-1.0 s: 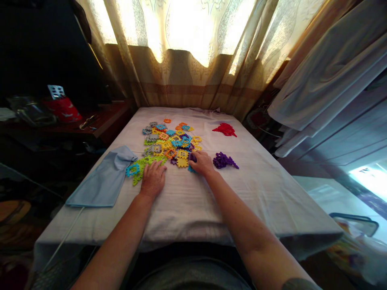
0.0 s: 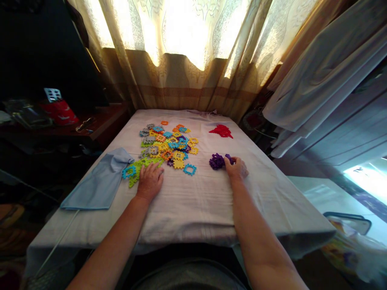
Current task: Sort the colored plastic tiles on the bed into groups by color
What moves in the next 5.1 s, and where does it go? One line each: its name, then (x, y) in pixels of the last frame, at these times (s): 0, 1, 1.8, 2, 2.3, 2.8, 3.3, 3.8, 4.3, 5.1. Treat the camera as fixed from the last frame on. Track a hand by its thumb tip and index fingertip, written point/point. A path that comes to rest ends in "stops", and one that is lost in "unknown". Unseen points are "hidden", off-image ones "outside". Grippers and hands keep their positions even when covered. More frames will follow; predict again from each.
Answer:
purple plastic tile: (171, 163) hidden (176, 166) (184, 171) (191, 162) (230, 166) hidden hidden hidden hidden
blue frame tile: (190, 170) (190, 170) (190, 170) (190, 170) (190, 170) (190, 170) (201, 172) (174, 167) stops
solid yellow tile: (179, 164) (180, 164) (189, 167) (189, 167) (189, 167) (189, 167) (188, 166) (175, 162) hidden hidden
left hand: (161, 175)/(164, 171) (186, 174)/(181, 163) (177, 172)/(176, 172) (179, 173)/(180, 173) (178, 174)/(178, 166) (179, 176)/(181, 166) (202, 186)/(203, 176) (163, 174)/(160, 164) (162, 170)/(156, 160) (173, 161)/(172, 156)
right hand: (226, 158)/(231, 160) (210, 161)/(209, 155) (202, 165)/(199, 159) (189, 171)/(185, 165) (197, 165)/(193, 162) (236, 164)/(231, 161) (236, 165)/(234, 160) (216, 166)/(211, 161) (177, 173)/(180, 161) (188, 153)/(186, 152)

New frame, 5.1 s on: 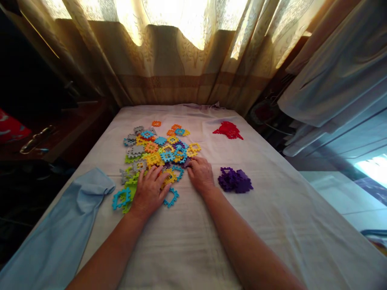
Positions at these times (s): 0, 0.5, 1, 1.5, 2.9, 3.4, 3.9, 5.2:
solid purple tile: (186, 164) (210, 157) (231, 163) hidden hidden hidden hidden hidden
solid purple tile: hidden hidden hidden hidden (166, 168) (166, 168) (166, 170) (192, 160)
left hand: (169, 183)/(168, 175) (169, 184)/(169, 174) (169, 184)/(168, 175) (168, 184)/(169, 174) (168, 183)/(166, 182) (163, 180)/(161, 178) (163, 181)/(161, 175) (168, 186)/(168, 179)
right hand: (189, 168)/(186, 166) (216, 153)/(213, 154) (235, 161)/(233, 163) (213, 158)/(210, 160) (241, 161)/(241, 163) (211, 158)/(209, 158) (172, 175)/(167, 168) (199, 156)/(194, 153)

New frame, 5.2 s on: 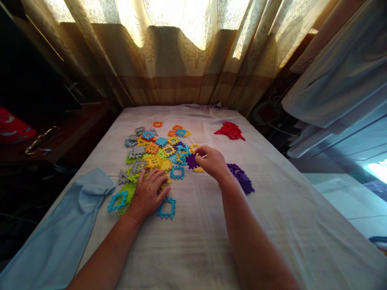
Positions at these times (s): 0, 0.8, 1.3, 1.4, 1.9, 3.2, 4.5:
solid purple tile: (192, 161) (236, 163) hidden hidden hidden hidden hidden
purple frame tile: (180, 146) (180, 146) (180, 146) (180, 146) (180, 146) (236, 153) hidden
bunch of purple tiles: (241, 178) (241, 178) (241, 178) (241, 178) (241, 178) (241, 178) (246, 153)
blue window tile: hidden (212, 165) (211, 164) (210, 164) hidden (195, 166) (195, 166)
yellow window tile: (199, 168) (199, 168) (199, 168) (199, 168) (183, 168) stops
right hand: (199, 157)/(195, 154) (241, 163)/(238, 160) (215, 165)/(213, 160) (212, 167)/(210, 163) (191, 166)/(188, 162) (238, 153)/(237, 152) (233, 158)/(236, 148)

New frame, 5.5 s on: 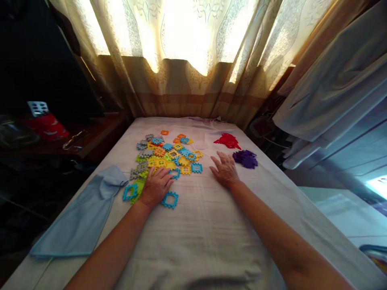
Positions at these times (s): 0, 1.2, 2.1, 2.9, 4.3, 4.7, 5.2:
blue window tile: (197, 168) (200, 162) (200, 182) stops
yellow window tile: (186, 170) (186, 170) (187, 166) (211, 157) hidden hidden (210, 158)
yellow frame tile: (198, 154) (198, 154) (198, 154) (198, 154) (198, 153) (204, 158) (210, 159)
left hand: (171, 180)/(173, 177) (164, 160)/(160, 154) (166, 167)/(163, 165) stops
right hand: (212, 166)/(211, 158) (206, 155)/(204, 153) (190, 164)/(190, 163) (209, 160)/(214, 156) (199, 159)/(200, 152) (199, 160)/(199, 158) (215, 157)/(214, 158)

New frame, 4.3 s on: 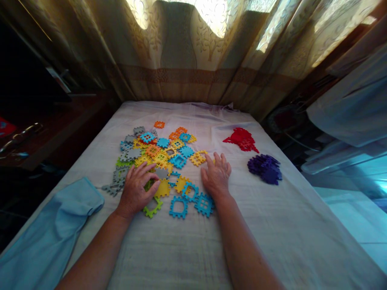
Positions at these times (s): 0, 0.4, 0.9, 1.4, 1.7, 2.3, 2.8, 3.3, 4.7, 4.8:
yellow frame tile: (202, 156) (210, 163) (217, 165) hidden hidden hidden hidden hidden hidden hidden
yellow patterned tile: (197, 160) (197, 160) (197, 160) (197, 160) (197, 164) (198, 163) (217, 164) (218, 165) hidden hidden
solid yellow tile: (183, 185) (183, 185) (183, 185) (183, 185) (183, 185) (183, 185) (183, 185) (182, 185) (210, 167) (210, 167)
right hand: (203, 168)/(204, 157) (203, 168)/(203, 165) (225, 166)/(222, 165) (198, 170)/(198, 161) (197, 171)/(198, 168) (201, 168)/(200, 163) (226, 166)/(228, 162) (184, 181)/(185, 178) (175, 180)/(174, 177) (168, 186)/(169, 182)

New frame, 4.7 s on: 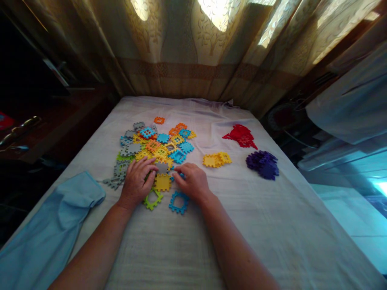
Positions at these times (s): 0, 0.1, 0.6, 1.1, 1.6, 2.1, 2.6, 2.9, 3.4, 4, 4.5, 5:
solid yellow tile: (162, 182) (162, 183) (187, 167) (218, 159) (218, 158) (218, 158) hidden hidden hidden hidden hidden hidden
yellow window tile: hidden hidden hidden hidden hidden (164, 165) (168, 169) (193, 158) (221, 156) (224, 157) (228, 157) (228, 157)
solid gray tile: (161, 168) (162, 167) (161, 168) (165, 182) stops
left hand: (153, 172)/(157, 171) (154, 172)/(157, 169) (156, 173)/(157, 161) (157, 174)/(157, 173) (153, 170)/(153, 158) (153, 171)/(157, 166) (158, 174)/(162, 169) (154, 171)/(158, 164) (145, 166)/(149, 161) (143, 166)/(143, 161) (139, 164)/(137, 160) (141, 160)/(140, 159)
right hand: (175, 173)/(174, 171) (168, 180)/(169, 176) (193, 163)/(192, 166) (226, 156)/(226, 159) (213, 156)/(211, 157) (186, 166)/(183, 162) (173, 174)/(169, 169) (198, 159)/(196, 155) (229, 155)/(230, 153) (232, 156)/(230, 154) (243, 156)/(238, 154) (243, 155)/(238, 153)

